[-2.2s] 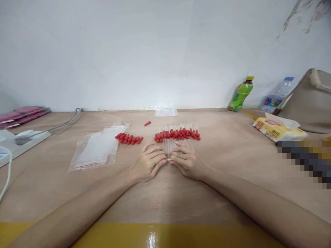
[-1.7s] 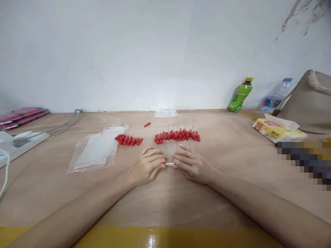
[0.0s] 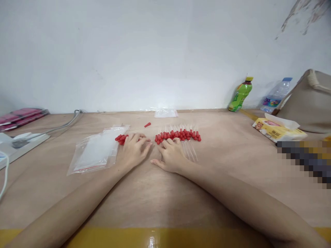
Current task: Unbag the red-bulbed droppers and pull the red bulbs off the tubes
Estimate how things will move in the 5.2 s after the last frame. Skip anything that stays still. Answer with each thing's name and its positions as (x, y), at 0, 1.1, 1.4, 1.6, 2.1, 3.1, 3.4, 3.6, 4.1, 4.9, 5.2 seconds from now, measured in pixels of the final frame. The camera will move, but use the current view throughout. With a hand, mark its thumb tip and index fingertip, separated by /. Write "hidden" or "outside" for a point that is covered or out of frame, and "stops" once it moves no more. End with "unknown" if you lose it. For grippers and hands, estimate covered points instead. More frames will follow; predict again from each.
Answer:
red rubber bulb: hidden (157, 147) (163, 157) (164, 157) (167, 160) (157, 158) hidden hidden hidden hidden hidden
clear dropper tube: hidden (170, 143) (174, 157) (174, 158) (172, 160) (182, 155) (197, 139) (197, 142) (194, 145) hidden hidden
left hand: (150, 143)/(149, 141) (152, 151)/(153, 149) (155, 160)/(159, 157) (157, 162)/(162, 155) (167, 164)/(171, 158) (158, 159)/(161, 157) (130, 135)/(135, 130) (129, 134)/(132, 129) (135, 136)/(137, 137) (149, 128)/(151, 126) (150, 125)/(150, 120)
right hand: (151, 162)/(159, 150) (181, 157)/(180, 140) (177, 161)/(174, 149) (178, 159)/(174, 156) (175, 162)/(170, 158) (189, 159)/(182, 155) (201, 143)/(197, 139) (201, 145)/(199, 143) (198, 147)/(195, 146) (191, 151)/(190, 146) (191, 152)/(189, 146)

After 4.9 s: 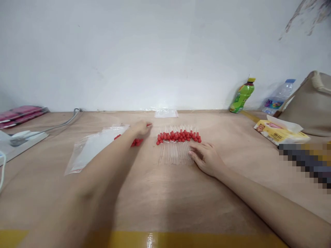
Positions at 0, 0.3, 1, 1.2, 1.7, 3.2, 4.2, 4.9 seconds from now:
red rubber bulb: (149, 125) (150, 124) (151, 133) (151, 136) (153, 150) (153, 150) (153, 150) (143, 151)
red rubber bulb: hidden hidden hidden (158, 137) (153, 141) (166, 163) (146, 142) hidden
clear dropper tube: hidden hidden hidden hidden (160, 133) (171, 164) (196, 141) (194, 149)
left hand: (149, 128)/(151, 126) (149, 125)/(150, 120) (153, 136)/(151, 137) (161, 138)/(156, 139) (152, 145)/(150, 145) (167, 164)/(170, 162) (146, 145)/(149, 141) (143, 151)/(142, 152)
right hand: (191, 153)/(189, 148) (191, 153)/(189, 147) (191, 152)/(190, 146) (191, 151)/(189, 145) (191, 150)/(190, 140) (176, 165)/(173, 165) (199, 144)/(196, 140) (197, 150)/(195, 148)

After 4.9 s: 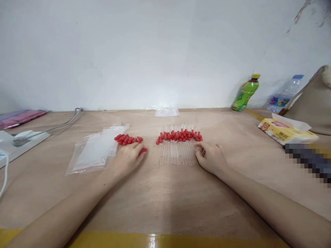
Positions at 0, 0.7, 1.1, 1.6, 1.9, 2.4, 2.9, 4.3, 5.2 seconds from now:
red rubber bulb: (143, 151) (129, 151) (122, 151) (122, 151) (122, 151) (122, 151) (122, 151) hidden hidden
red rubber bulb: hidden hidden hidden (161, 137) (159, 141) (154, 152) (165, 161) hidden hidden
clear dropper tube: hidden hidden hidden hidden hidden (169, 146) (171, 160) (188, 142) (186, 151)
left hand: (144, 151)/(143, 152) (135, 143)/(126, 145) (161, 143)/(157, 142) (162, 134)/(164, 134) (161, 133)/(161, 132) (157, 152)/(158, 149) (164, 163)/(167, 159) (132, 137)/(134, 136) (146, 140)/(143, 142)
right hand: (199, 150)/(196, 148) (197, 150)/(195, 149) (198, 148)/(194, 146) (197, 148)/(194, 146) (196, 149)/(194, 146) (191, 152)/(190, 137) (174, 162)/(172, 159) (191, 147)/(187, 143) (186, 150)/(185, 149)

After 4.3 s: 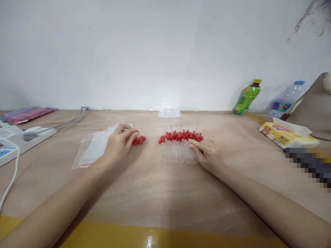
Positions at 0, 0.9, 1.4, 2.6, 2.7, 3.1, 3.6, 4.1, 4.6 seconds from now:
clear dropper tube: (189, 143) (187, 151) hidden hidden hidden hidden hidden hidden hidden
red rubber bulb: hidden hidden hidden (172, 160) (172, 161) (171, 162) (169, 164) (140, 151) (120, 141)
clear dropper tube: hidden hidden hidden (176, 160) (176, 161) (175, 162) (175, 165) (188, 154) (195, 145)
left hand: (136, 135)/(137, 134) (149, 139)/(146, 141) (161, 138)/(157, 140) (172, 163)/(174, 159) (172, 164)/(175, 160) (170, 164)/(173, 162) (169, 166)/(171, 165) (148, 145)/(150, 145) (122, 145)/(120, 141)
right hand: (192, 147)/(189, 143) (188, 150)/(187, 149) (183, 157)/(185, 151) (177, 163)/(175, 159) (177, 163)/(174, 160) (178, 163)/(176, 164) (182, 167)/(176, 166) (191, 156)/(187, 152) (199, 148)/(196, 146)

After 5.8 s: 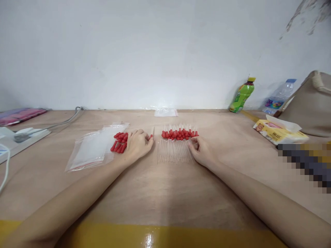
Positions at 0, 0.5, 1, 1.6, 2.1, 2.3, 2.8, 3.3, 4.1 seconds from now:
red rubber bulb: (152, 137) (154, 145) (159, 150) (166, 160) (165, 162) (146, 153) (110, 136) (112, 141) hidden
clear dropper tube: (154, 130) (164, 137) (173, 147) (171, 160) (170, 163) (187, 151) (188, 141) (186, 147) hidden
left hand: (152, 138)/(148, 142) (153, 148)/(151, 147) (157, 152)/(156, 151) (167, 163)/(171, 156) (166, 164)/(169, 161) (154, 156)/(157, 154) (116, 136)/(113, 135) (122, 142)/(114, 140) (171, 138)/(167, 134)
right hand: (190, 144)/(191, 141) (192, 143)/(192, 142) (189, 145)/(187, 138) (175, 160)/(172, 158) (174, 165)/(172, 164) (187, 154)/(183, 154) (193, 146)/(189, 144) (190, 147)/(186, 145) (181, 152)/(183, 148)

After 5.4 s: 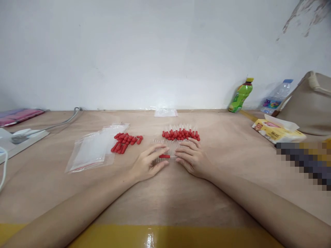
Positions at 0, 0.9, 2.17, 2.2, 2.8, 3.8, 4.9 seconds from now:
red rubber bulb: (164, 156) (168, 162) (110, 138) (111, 139) hidden hidden hidden
clear dropper tube: (175, 157) (172, 162) (178, 142) (177, 142) (164, 148) hidden hidden
red-bulbed dropper: hidden hidden hidden hidden hidden (165, 132) (172, 160)
left hand: (165, 162)/(169, 152) (168, 164)/(172, 161) (114, 135)/(108, 136) (115, 137)/(108, 137) (128, 135)/(125, 134) (167, 133)/(164, 135) (170, 164)/(173, 157)
right hand: (177, 159)/(174, 156) (175, 164)/(171, 161) (183, 147)/(179, 146) (182, 146)/(179, 146) (164, 150)/(166, 149) (183, 157)/(181, 157) (177, 162)/(172, 157)

